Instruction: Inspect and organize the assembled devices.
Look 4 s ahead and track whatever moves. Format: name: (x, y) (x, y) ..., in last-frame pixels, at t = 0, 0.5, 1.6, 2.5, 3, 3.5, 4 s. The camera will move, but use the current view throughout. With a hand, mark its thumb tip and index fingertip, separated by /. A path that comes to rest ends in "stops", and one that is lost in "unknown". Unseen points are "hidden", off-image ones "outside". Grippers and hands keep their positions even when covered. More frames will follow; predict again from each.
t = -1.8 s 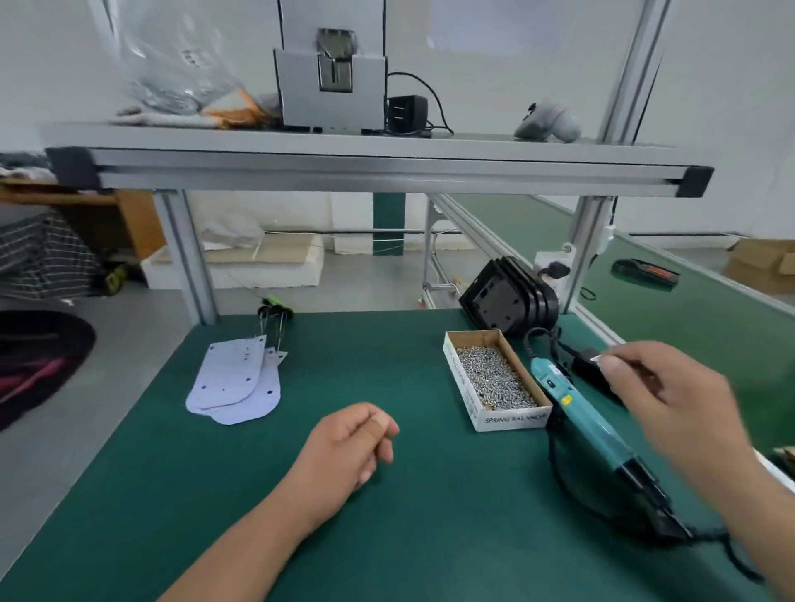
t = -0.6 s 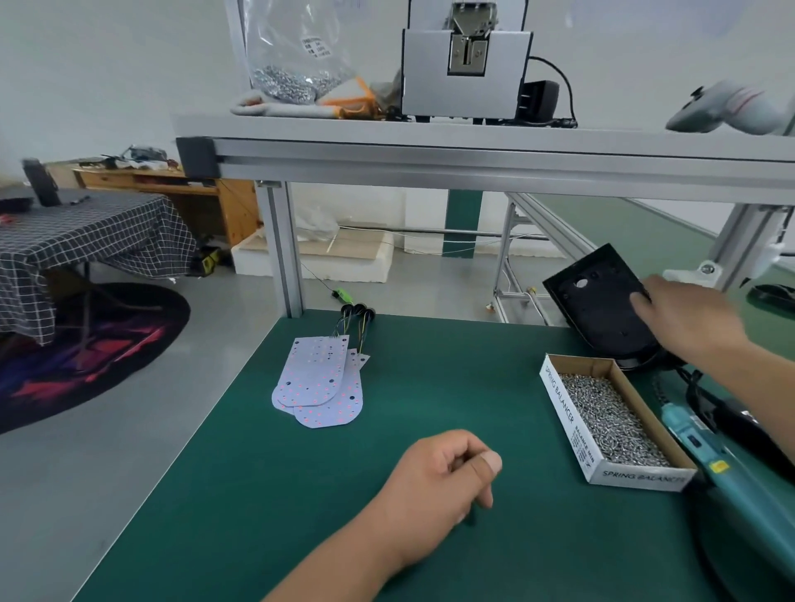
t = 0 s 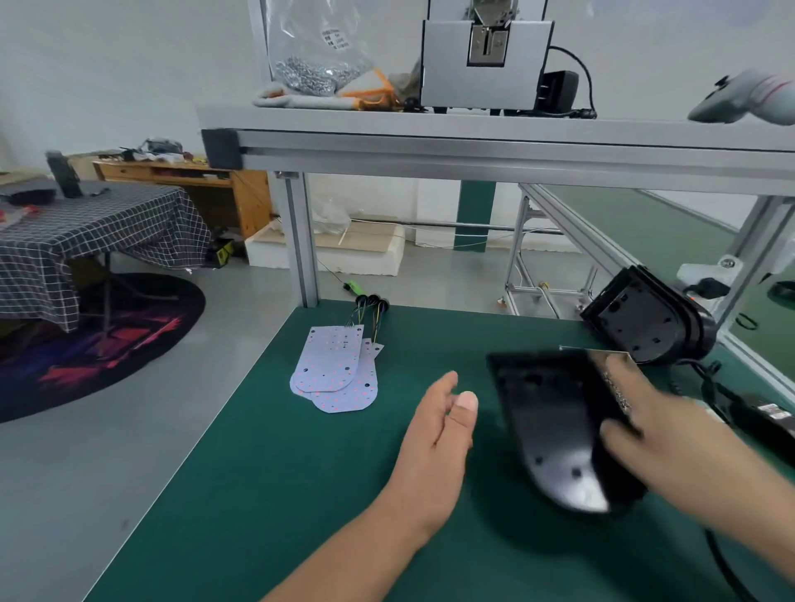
black plastic lamp housing: (562, 428) (534, 501) (527, 502) stops
white LED board with black cable: (353, 385) (353, 385) (357, 420) (371, 442) (363, 434) (340, 438) (427, 441)
left hand: (466, 397)/(463, 375) (474, 413)/(473, 391) (414, 381)/(428, 377) (487, 421)/(480, 437) (478, 415)/(465, 431) (447, 388)/(441, 413) (499, 466)/(575, 428)
right hand: (605, 430)/(604, 366) (498, 345)/(506, 366) (403, 340)/(409, 338) (438, 311)/(436, 344) (541, 314)/(542, 329) (669, 380)/(660, 383) (561, 407)/(560, 415)

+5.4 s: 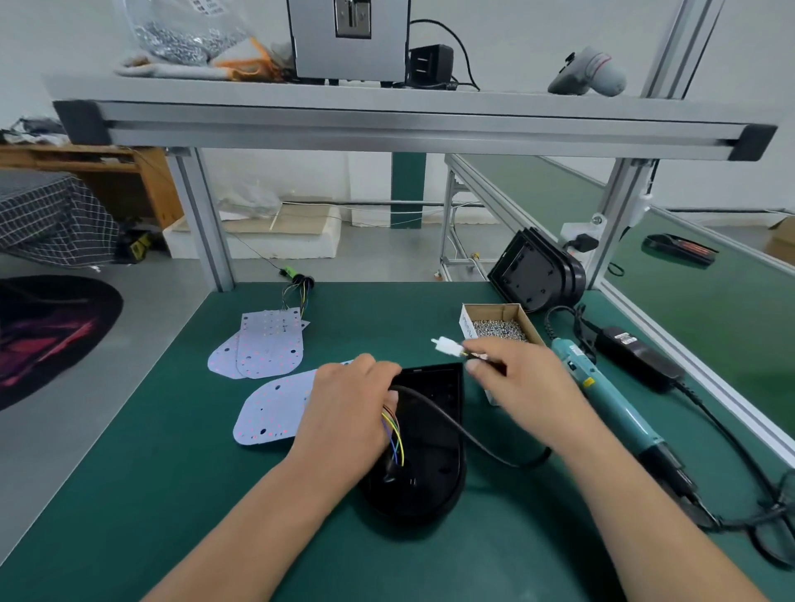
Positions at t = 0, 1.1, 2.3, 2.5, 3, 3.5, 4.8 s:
black plastic lamp housing: (422, 444) (433, 435) (446, 412) (456, 420) (445, 407) (460, 432) (491, 389)
white LED board with black cable: (286, 405) (280, 427) (304, 412) (303, 414) (295, 414) (314, 415) (334, 416)
left hand: (386, 404)/(396, 386) (383, 396)/(379, 392) (411, 378)/(422, 345) (404, 382)/(420, 373) (390, 365)/(400, 336) (413, 374)/(423, 347) (404, 425)/(426, 334)
right hand: (470, 361)/(459, 359) (451, 366)/(459, 380) (453, 350)/(459, 363) (548, 300)/(530, 308) (489, 355)/(477, 351) (564, 293)/(554, 299) (501, 336)/(513, 338)

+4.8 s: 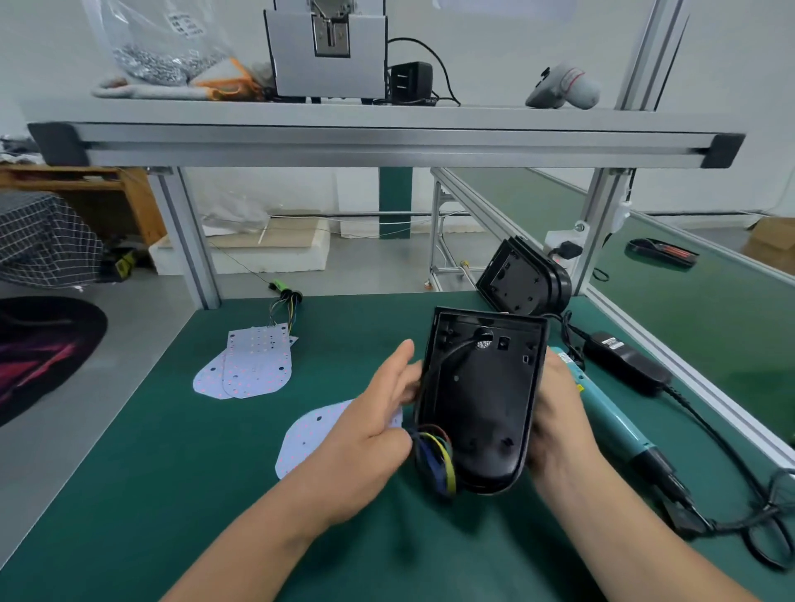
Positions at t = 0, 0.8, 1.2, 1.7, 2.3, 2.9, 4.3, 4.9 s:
black plastic lamp housing: (481, 400) (460, 417) (436, 418) (392, 364) (438, 399) (436, 395) (434, 333) (422, 339)
white LED board with black cable: (323, 434) (299, 435) (286, 438) (263, 431) (286, 447) (283, 444) (400, 451) (392, 467)
left hand: (394, 441)/(414, 346) (407, 389)/(415, 380) (384, 381)/(395, 378) (339, 340)/(347, 348) (389, 368)/(385, 377) (389, 360)/(381, 373) (421, 371)/(408, 319) (435, 385)/(389, 319)
right hand: (489, 347)/(500, 349) (553, 310)/(538, 319) (580, 317)/(567, 319) (457, 393)/(463, 403) (442, 388)/(429, 376) (511, 332)/(515, 357) (458, 322)/(454, 311) (427, 333)/(404, 318)

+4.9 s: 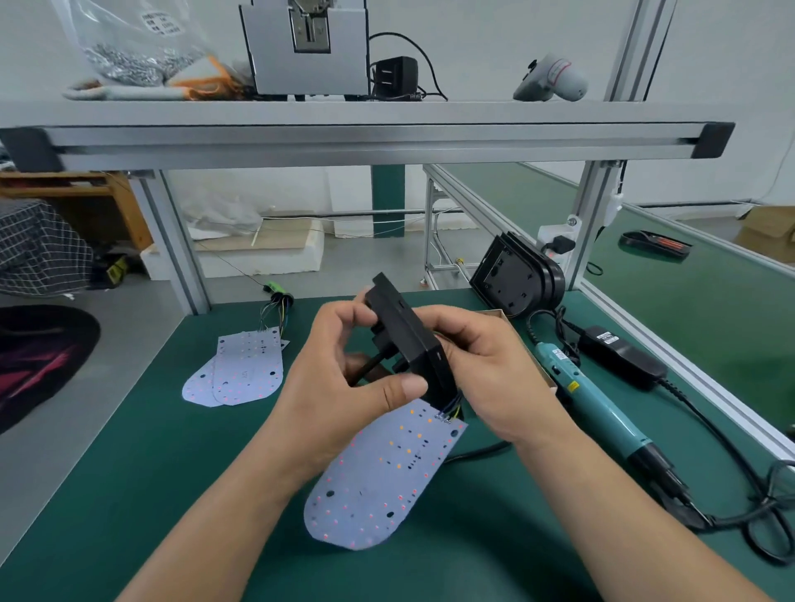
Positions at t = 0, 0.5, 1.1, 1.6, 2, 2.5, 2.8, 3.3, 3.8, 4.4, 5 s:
black plastic lamp housing: (411, 341) (398, 341) (402, 352) (399, 349) (398, 343) (420, 380) (416, 373) (429, 358) (419, 378) (375, 388) (365, 394)
white LED board with black cable: (383, 474) (396, 483) (429, 499) (443, 490) (431, 487) (479, 483) (447, 486) (445, 414) (411, 407) (379, 404) (377, 407)
left hand: (425, 389)/(377, 322) (407, 396)/(371, 291) (403, 396)/(368, 287) (402, 394)/(365, 286) (406, 381)/(372, 296) (365, 360)/(381, 348) (356, 360)/(365, 340) (326, 342)/(330, 338) (368, 370)/(367, 391) (325, 357)/(322, 363) (344, 359)/(335, 357)
right hand: (416, 335)/(393, 320) (396, 341)/(391, 338) (392, 340)/(393, 342) (400, 343)/(379, 345) (403, 336)/(373, 345) (440, 331)/(417, 337) (434, 330)/(424, 359) (458, 316)/(443, 354) (453, 328)/(436, 344) (411, 349)/(409, 366) (394, 383)/(401, 346)

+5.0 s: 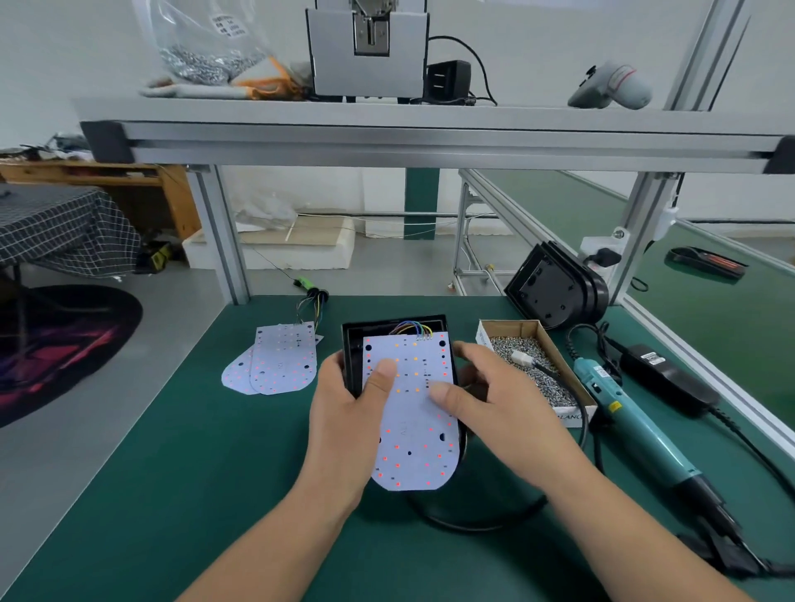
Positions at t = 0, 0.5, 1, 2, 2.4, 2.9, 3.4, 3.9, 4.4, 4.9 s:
black plastic lamp housing: (400, 395) (375, 376) (371, 375) (410, 393) (422, 383) (420, 379) (419, 373) (452, 411) (429, 433) (430, 434)
white LED board with black cable: (411, 410) (397, 416) (395, 389) (413, 398) (424, 386) (421, 380) (417, 363) (450, 411) (429, 431) (431, 435)
left hand: (382, 359)/(372, 356) (355, 351)/(346, 350) (349, 347)/(347, 343) (393, 372)/(373, 347) (420, 412)/(395, 342) (411, 401)/(392, 346) (417, 412)/(397, 346) (441, 408)/(417, 352) (396, 375)/(399, 356) (412, 375)/(404, 362)
right hand: (430, 387)/(438, 350) (429, 417)/(461, 432) (444, 393)/(453, 413) (423, 421)/(429, 386) (439, 399)/(440, 369) (435, 415)/(441, 368) (434, 414)/(441, 372) (466, 358)/(459, 339) (453, 374)/(441, 360) (451, 370)/(442, 365)

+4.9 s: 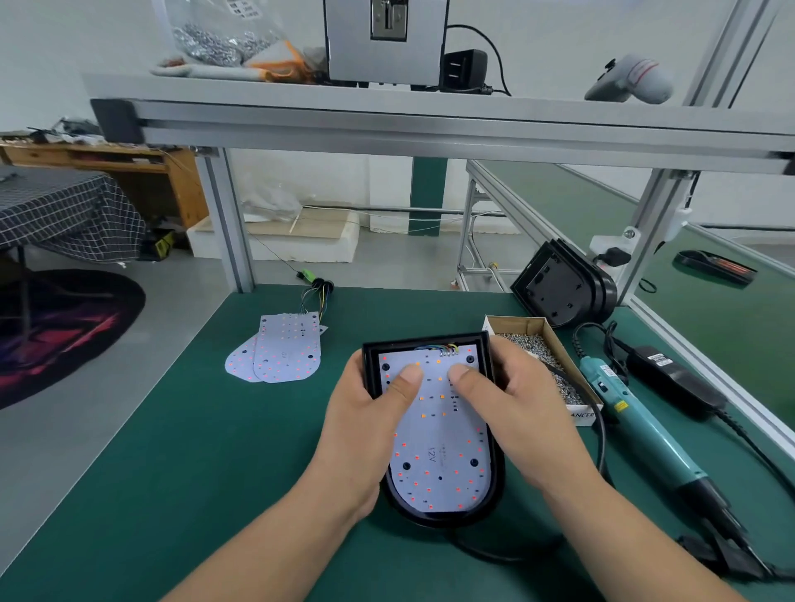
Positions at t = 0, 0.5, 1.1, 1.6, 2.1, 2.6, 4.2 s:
black plastic lamp housing: (435, 427) (405, 407) (404, 423) (404, 442) (407, 444) (385, 433) hidden
white LED board with black cable: (436, 428) (401, 413) (398, 425) (396, 449) (404, 449) hidden hidden
left hand: (418, 367)/(410, 353) (395, 350)/(425, 370) (393, 352)/(416, 361) (425, 387)/(438, 397) (425, 383)/(438, 396) (397, 380)/(433, 383) unknown
right hand: (458, 363)/(449, 358) (426, 396)/(418, 392) (454, 361)/(451, 381) (441, 376)/(435, 381) (438, 378)/(441, 389) (440, 379)/(432, 391) (453, 369)/(447, 377)

